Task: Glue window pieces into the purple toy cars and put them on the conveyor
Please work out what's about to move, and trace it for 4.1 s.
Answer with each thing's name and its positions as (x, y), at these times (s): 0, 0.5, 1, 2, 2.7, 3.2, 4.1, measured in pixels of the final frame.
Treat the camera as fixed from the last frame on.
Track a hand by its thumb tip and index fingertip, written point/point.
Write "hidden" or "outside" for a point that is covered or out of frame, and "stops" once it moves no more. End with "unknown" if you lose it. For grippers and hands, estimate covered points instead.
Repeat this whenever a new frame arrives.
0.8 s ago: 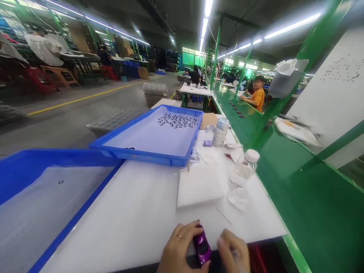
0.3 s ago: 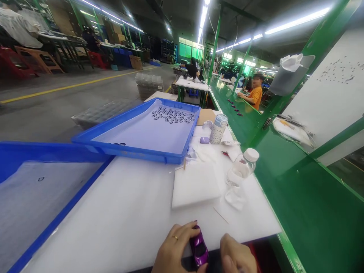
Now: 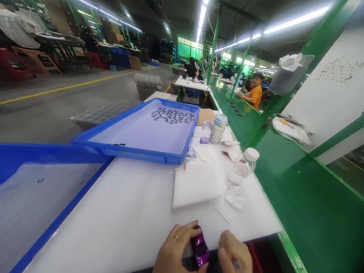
purple toy car: (200, 247) (199, 247) (198, 247) (198, 247) (200, 247) (201, 248) (197, 230)
clear glue syringe: hidden (264, 246) (241, 228) (244, 255) outside (222, 226) (206, 182)
crumpled white tissue: (236, 198) (236, 198) (236, 198) (236, 198) (236, 198) (242, 198) (252, 199)
left hand: (198, 256)/(200, 234) (198, 261)/(202, 233) (201, 262)/(201, 232) (201, 261)/(201, 233) (204, 261)/(201, 233) (206, 266)/(201, 235) (193, 244)/(200, 226)

